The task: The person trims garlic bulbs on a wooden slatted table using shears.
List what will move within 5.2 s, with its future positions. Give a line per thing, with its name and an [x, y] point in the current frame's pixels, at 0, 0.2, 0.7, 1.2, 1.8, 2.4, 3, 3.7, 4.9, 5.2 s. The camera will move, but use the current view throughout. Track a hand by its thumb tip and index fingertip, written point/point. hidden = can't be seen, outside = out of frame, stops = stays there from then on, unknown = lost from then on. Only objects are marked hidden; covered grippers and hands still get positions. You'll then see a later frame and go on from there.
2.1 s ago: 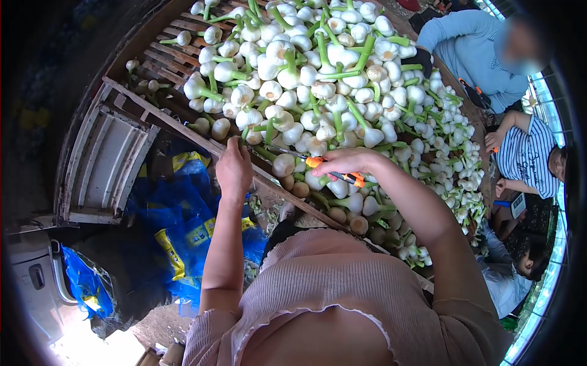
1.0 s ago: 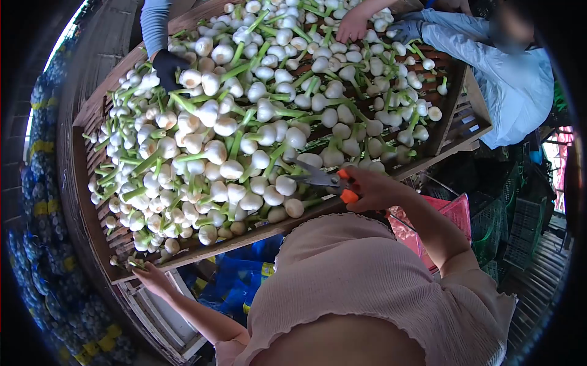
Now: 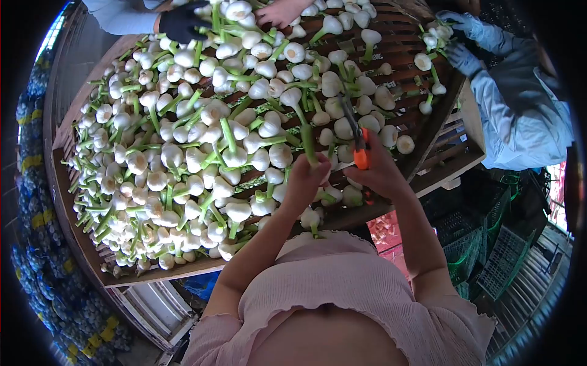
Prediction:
orange-handled shears: [359, 139] [342, 176] [258, 83] [254, 93] [452, 216] [423, 229] [435, 147] [390, 142] [325, 156] [299, 145]
left hand: [330, 170]/[325, 160] [315, 176]/[312, 163] [287, 183]/[282, 166] [222, 173]/[221, 166] [255, 190]/[252, 173] [282, 169]/[261, 152] [400, 88]/[391, 67] [262, 128]/[238, 112] [291, 157]/[286, 153] [188, 145]/[186, 132]
right hand: [348, 171]/[356, 141] [355, 196]/[357, 165] [273, 92]/[273, 71] [274, 96]/[270, 82] [426, 217]/[446, 205] [402, 231]/[423, 217] [414, 154]/[431, 132] [372, 163]/[380, 124] [328, 172]/[339, 166] [306, 171]/[304, 139]

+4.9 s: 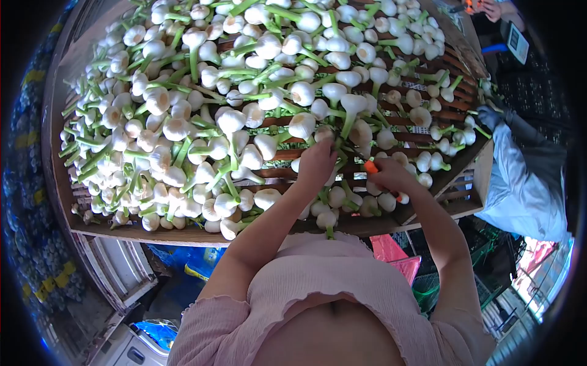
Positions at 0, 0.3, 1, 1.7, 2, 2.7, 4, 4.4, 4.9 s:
orange-handled shears: [367, 164] [357, 146] [318, 143] [314, 73] [324, 81] [317, 95] [275, 38] [233, 47] [207, 106]
left hand: [335, 153]/[331, 147] [227, 101]/[230, 87] [279, 143]/[275, 132] [279, 198]/[278, 181] [245, 181]/[244, 167] [210, 75]/[210, 64] [153, 154]/[151, 147] [151, 210]/[149, 206] [155, 201]/[152, 193]
right hand: [367, 180]/[374, 177] [358, 174]/[361, 141] [318, 171]/[324, 137] [340, 70]/[338, 66] [332, 104]/[344, 80] [312, 118]/[325, 95] [301, 41]/[287, 17] [260, 53]/[249, 34] [229, 111]/[239, 89]

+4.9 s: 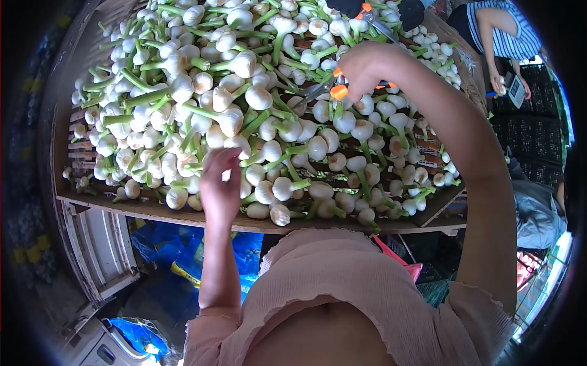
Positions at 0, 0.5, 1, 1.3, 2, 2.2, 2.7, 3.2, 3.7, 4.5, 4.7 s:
orange-handled shears: [334, 84] [387, 169] [395, 189] [427, 206] [400, 217] [384, 238] [397, 211] [421, 224] [434, 197] [424, 217] [420, 207]
large garlic bulb with stalk: hidden [324, 92] [418, 149] hidden hidden hidden hidden hidden hidden hidden hidden
garlic bulb with green stalk: hidden hidden hidden hidden [342, 211] [359, 189] hidden hidden hidden hidden hidden
left hand: [235, 161]/[238, 149] [304, 86]/[301, 76] [385, 164]/[385, 148] [344, 214]/[353, 205] [326, 207]/[327, 198] [328, 201]/[324, 192] [367, 177]/[367, 168] [370, 176]/[378, 169] [386, 188]/[393, 167] [405, 193]/[415, 185] [405, 198]/[413, 190]
right hand: [362, 95]/[366, 82] [386, 196]/[388, 164] [386, 206]/[385, 190] [418, 215]/[423, 201] [398, 235]/[406, 213] [391, 260]/[383, 234] [391, 218]/[391, 210] [415, 238]/[424, 221] [425, 205]/[433, 193] [420, 236]/[432, 212] [417, 227]/[427, 202]

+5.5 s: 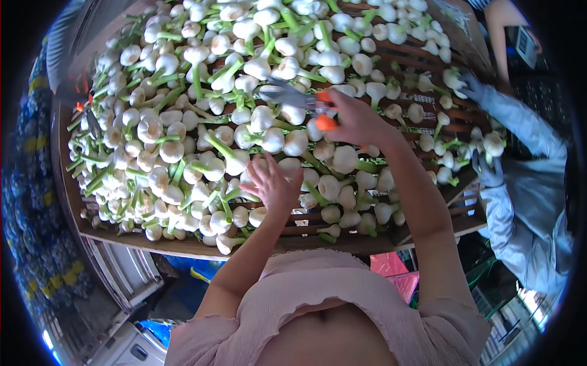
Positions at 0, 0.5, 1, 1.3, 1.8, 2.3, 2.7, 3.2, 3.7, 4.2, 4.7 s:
orange-handled shears: [315, 105] [371, 109] [496, 185] [432, 160] [380, 77] [285, 59] [363, 35] [269, 42] [418, 52] [385, 102] [391, 201]
left hand: [299, 170]/[262, 152] [398, 175]/[387, 144] [428, 109]/[425, 88] [399, 118]/[403, 94] [318, 141]/[308, 108] [358, 136]/[341, 106] [240, 87]/[221, 77] [328, 92]/[294, 77] [306, 187]/[309, 170] [346, 169]/[348, 157] [321, 184]/[322, 177]
right hand: [329, 133]/[324, 100] [387, 116]/[379, 94] [472, 184]/[486, 170] [424, 176]/[438, 153] [387, 94]/[390, 69] [311, 62]/[294, 44] [381, 54]/[362, 25] [295, 46]/[279, 35] [423, 78]/[417, 48] [381, 120]/[393, 106] [379, 223]/[393, 195]

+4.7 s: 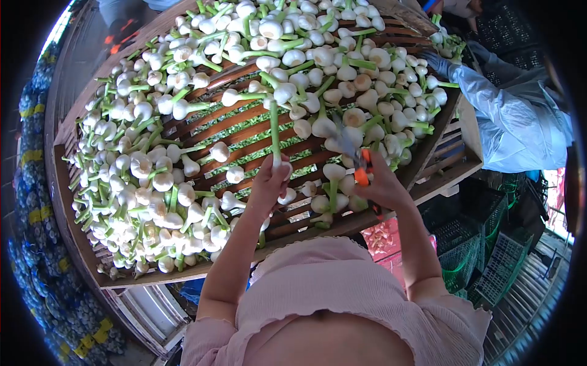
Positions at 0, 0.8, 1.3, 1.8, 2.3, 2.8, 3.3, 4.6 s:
orange-handled shears: [360, 162] [298, 97] [326, 122] [305, 124] [349, 136] [379, 212] [407, 289] [356, 149]
thick-stalked garlic bulb: hidden hidden [261, 155] [275, 190] [267, 179] hidden hidden hidden
left hand: [287, 166]/[288, 161] [292, 118]/[288, 116] [268, 154]/[265, 144] [276, 196]/[269, 174] [272, 113]/[270, 105] [354, 237]/[361, 208] [281, 166]/[284, 149] [313, 128]/[313, 120]
right hand: [354, 186]/[360, 157] [293, 118]/[294, 108] [307, 147]/[320, 124] [314, 147]/[318, 122] [345, 161]/[355, 135] [364, 223]/[378, 205] [399, 285]/[406, 281] [356, 174]/[364, 144]

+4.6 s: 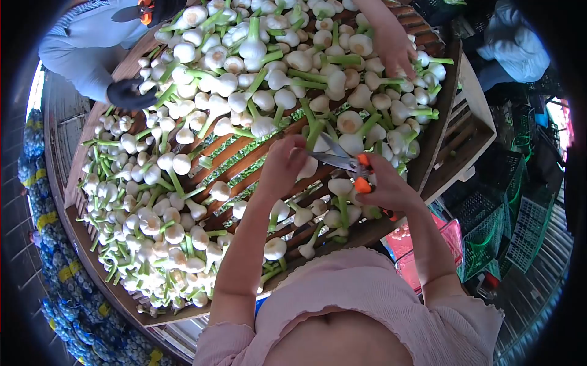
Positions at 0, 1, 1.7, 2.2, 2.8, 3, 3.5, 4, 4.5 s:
orange-handled shears: [356, 167] [390, 167] [351, 173] [392, 173] [400, 154] [402, 165] [327, 144] [401, 146] [322, 158]
round white garlic bulb: hidden [319, 146] [305, 177] [247, 168] stops
round white garlic bulb: hidden hidden [337, 178] [343, 165] [296, 182] [275, 212] stops
left hand: [304, 155]/[302, 145] [323, 160]/[316, 146] [312, 199]/[321, 185] [349, 181]/[343, 157] [300, 207]/[306, 190] [255, 237]/[233, 225] [294, 237]/[284, 224] [304, 247]/[292, 229] [294, 252]/[267, 238]
right hand: [360, 195]/[364, 158] [390, 193]/[397, 161] [357, 204]/[362, 175] [384, 197]/[393, 166] [401, 179]/[409, 151] [393, 190]/[399, 159] [329, 171]/[340, 140] [386, 170]/[399, 140] [328, 183]/[319, 146]

